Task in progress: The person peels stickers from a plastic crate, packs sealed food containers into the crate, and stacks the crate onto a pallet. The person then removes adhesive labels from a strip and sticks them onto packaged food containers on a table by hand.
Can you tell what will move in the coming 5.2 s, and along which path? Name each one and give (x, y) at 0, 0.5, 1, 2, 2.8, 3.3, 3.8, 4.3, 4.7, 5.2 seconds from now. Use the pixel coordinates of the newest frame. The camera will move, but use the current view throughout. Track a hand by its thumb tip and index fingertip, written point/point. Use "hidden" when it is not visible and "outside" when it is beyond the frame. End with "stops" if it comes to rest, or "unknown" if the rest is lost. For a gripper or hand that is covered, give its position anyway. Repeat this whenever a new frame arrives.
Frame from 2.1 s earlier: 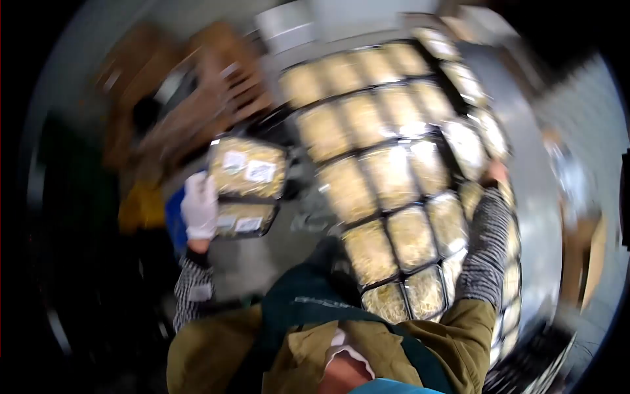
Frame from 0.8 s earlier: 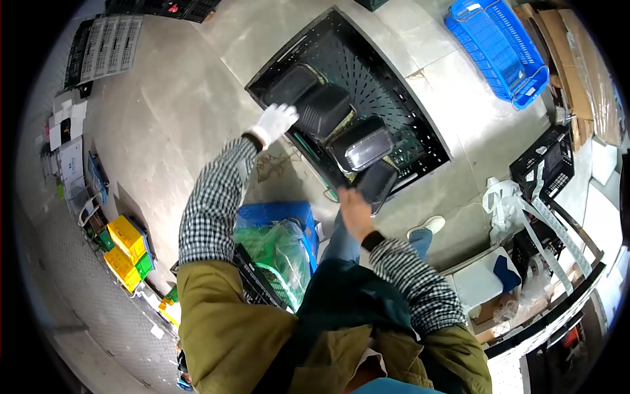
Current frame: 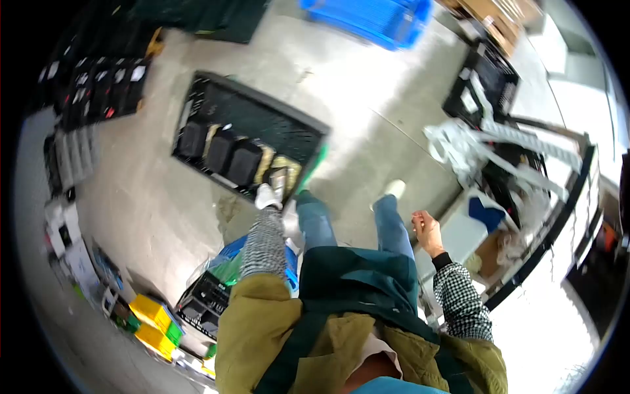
black sealed tray of bean sprouts: (194, 139) (194, 139) (194, 139) (194, 139) (194, 139) (194, 139) (194, 139) (192, 141) (179, 178) (223, 343)
black sealed tray of bean sprouts: (219, 151) (219, 151) (219, 151) (219, 151) (219, 151) (219, 151) (219, 151) (221, 153) (209, 174) (207, 324)
black sealed tray of bean sprouts: (243, 164) (243, 164) (243, 164) (243, 164) (243, 164) (243, 164) (243, 164) (247, 165) (244, 177) (187, 309)
black sealed tray of bean sprouts: (278, 182) hidden hidden hidden (269, 181) (269, 181) (269, 181) (274, 179) (283, 185) (153, 293)
black sealed tray of bean sprouts: (597, 224) (597, 224) (597, 224) (607, 229) (300, 141) (197, 126) (197, 126) (196, 128) (169, 162) (184, 347)
black sealed tray of bean sprouts: (585, 250) (585, 250) (586, 249) (585, 258) (374, 192) (274, 177) (230, 140) (231, 140) (209, 154) (154, 324)
black plastic crate: (249, 138) (249, 138) (249, 138) (249, 138) (249, 138) (249, 138) (245, 139) (252, 129) (236, 143) (183, 296)
left hand: (277, 191)/(266, 188) (374, 190)/(364, 190) (454, 145)/(449, 143) (471, 150)/(469, 154) (287, 296)/(288, 291) (310, 304)/(315, 301) (292, 270)/(296, 266) (223, 189)/(220, 193) (227, 222)/(229, 218) (220, 346)/(217, 335)
right hand: (415, 218)/(414, 217) (562, 248)/(562, 244) (589, 260)/(586, 264) (601, 251)/(601, 250) (320, 153)/(325, 143) (233, 166)/(241, 158) (269, 151)/(272, 144) (249, 108)/(259, 103) (202, 107)/(219, 93) (130, 332)/(122, 326)

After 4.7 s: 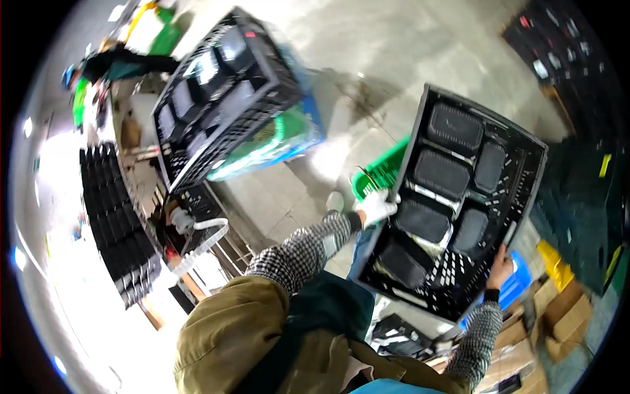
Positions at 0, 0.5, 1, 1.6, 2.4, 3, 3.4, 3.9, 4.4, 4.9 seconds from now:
black sealed tray of bean sprouts: (455, 128) (189, 157) (154, 161) (157, 161) (143, 176) (153, 81) outside hidden hidden hidden
black sealed tray of bean sprouts: (441, 173) (238, 172) (176, 133) (181, 134) (166, 148) (222, 40) outside hidden hidden hidden
black sealed tray of bean sprouts: (423, 219) (308, 212) (206, 100) (215, 97) (197, 115) outside outside hidden hidden hidden
black sealed tray of bean sprouts: (404, 262) (428, 268) (236, 58) (239, 50) (234, 61) outside hidden hidden hidden hidden
black sealed tray of bean sprouts: (489, 165) (184, 89) (143, 116) (156, 112) (153, 122) (202, 18) outside hidden hidden hidden
black sealed tray of bean sprouts: (470, 230) (271, 66) (172, 66) (191, 62) (189, 70) outside outside hidden hidden hidden
black plastic crate: (451, 205) (310, 112) (199, 100) (197, 90) (203, 91) outside outside hidden hidden hidden
black plastic crate: (224, 98) (224, 98) hidden hidden (247, 127) hidden hidden hidden hidden hidden
left hand: (395, 206)/(394, 202) (253, 273)/(273, 264) (176, 164)/(193, 157) (131, 159)/(134, 156) (144, 140)/(147, 140) (159, 105)/(162, 108) (187, 30)/(189, 36) unknown
right hand: (504, 245)/(501, 257) outside (143, 43)/(145, 34) outside outside outside unknown

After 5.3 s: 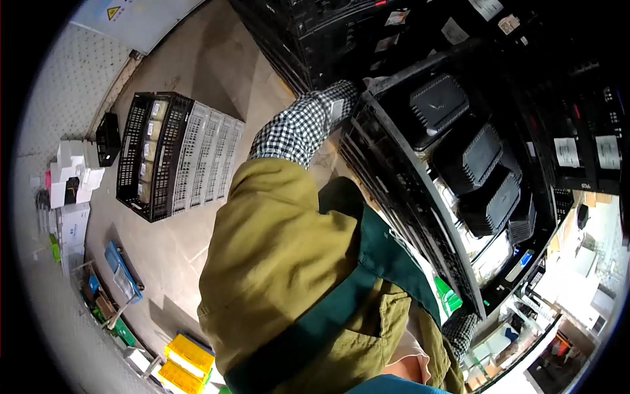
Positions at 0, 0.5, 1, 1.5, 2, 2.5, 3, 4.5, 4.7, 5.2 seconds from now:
black sealed tray of bean sprouts: (438, 106) (426, 94) (416, 84) (416, 79) (422, 82) (398, 69) stops
black sealed tray of bean sprouts: (472, 158) (468, 148) (454, 130) (456, 117) (462, 125) (454, 121) stops
black sealed tray of bean sprouts: (492, 202) (490, 192) (482, 180) (481, 168) stops
black plastic crate: (463, 172) (456, 158) (454, 172) (444, 168) (440, 183) (446, 143) stops
black plastic crate: (418, 212) (404, 209) (389, 197) (388, 195) (395, 204) (393, 178) stops
left hand: (371, 67)/(367, 60) (369, 74)/(366, 65) (343, 102)/(353, 101) (348, 100)/(360, 100) (358, 115)/(369, 114) (353, 107)/(361, 110) (340, 119)/(342, 123) (324, 115)/(331, 108) (326, 131)/(330, 120) (331, 132)/(332, 123)
right hand: (515, 209)/(522, 206) (508, 231)/(516, 229) (446, 276)/(450, 273) (448, 274)/(454, 269) (454, 286)/(454, 273) (449, 288)/(450, 277) (373, 220)/(373, 217) (371, 219)/(368, 210) (407, 290)/(413, 283) (433, 295)/(438, 289)

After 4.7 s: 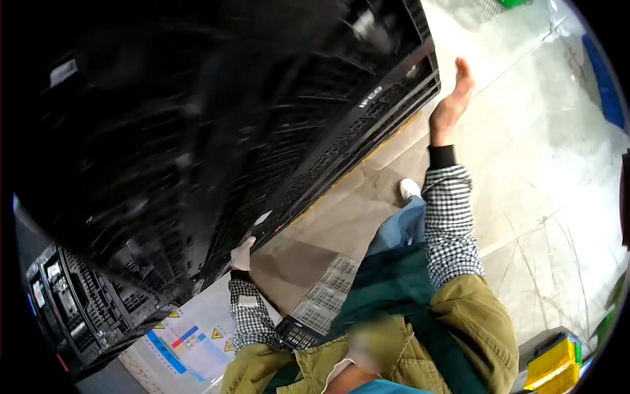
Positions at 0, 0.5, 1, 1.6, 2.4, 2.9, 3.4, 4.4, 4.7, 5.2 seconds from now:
left hand: (253, 238)/(248, 231) (251, 234)/(253, 227) (271, 215)/(265, 213) (276, 191)/(274, 194) (239, 239)/(232, 235) (411, 120)/(410, 115) outside unknown
right hand: (454, 79)/(445, 65) (429, 23)/(424, 14) outside (240, 3)/outside (291, 25)/(295, 11) (592, 222)/(590, 228) unknown

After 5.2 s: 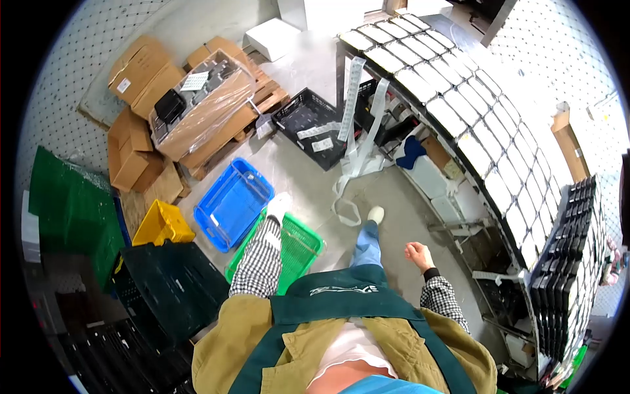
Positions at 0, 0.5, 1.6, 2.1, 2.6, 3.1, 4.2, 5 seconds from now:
white strip of adhesive labels: hidden hidden (537, 217) (552, 231) (548, 243) (554, 241) (557, 220) (560, 211)
small white printed label: hidden hidden (537, 221) (536, 259) (533, 254) stops
left hand: (288, 198)/(289, 194) (355, 60)/(343, 57) (535, 217)/(540, 209) (553, 256)/(553, 257) (549, 240)/(548, 240) (555, 239)/(555, 239) (559, 212)/(558, 212) (561, 202)/(560, 201)
right hand: (407, 245)/(405, 245) (429, 180)/(426, 184) (541, 225)/(547, 223) (538, 259)/(537, 264) (550, 253)/(550, 250) (545, 238)/(546, 242) (552, 223)/(554, 227) (555, 206)/(559, 210)

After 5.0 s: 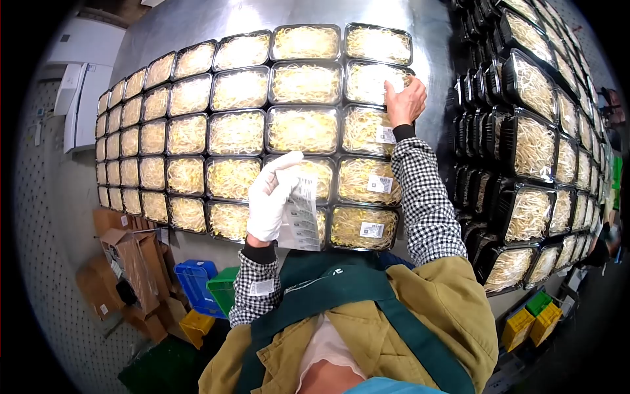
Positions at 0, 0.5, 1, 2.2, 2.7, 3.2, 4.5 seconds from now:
white strip of adhesive labels: (299, 212) (336, 201) (290, 209) (274, 245) (277, 250) (229, 290) (243, 260)
small white printed label: hidden (386, 86) (402, 45) (394, 43) (328, 94) hidden hidden
left hand: (296, 179)/(301, 168) (338, 165)/(341, 158) (276, 175)/(283, 171) (265, 237)/(270, 232) (273, 251)/(271, 250) (225, 283)/(230, 277) (238, 253)/(244, 239)
right hand: (391, 85)/(410, 79) (382, 88)/(382, 93) (398, 45)/(417, 43) (397, 43)/(413, 41) (300, 238)/(299, 237) (302, 232)/(313, 232) (302, 184)/(317, 182)

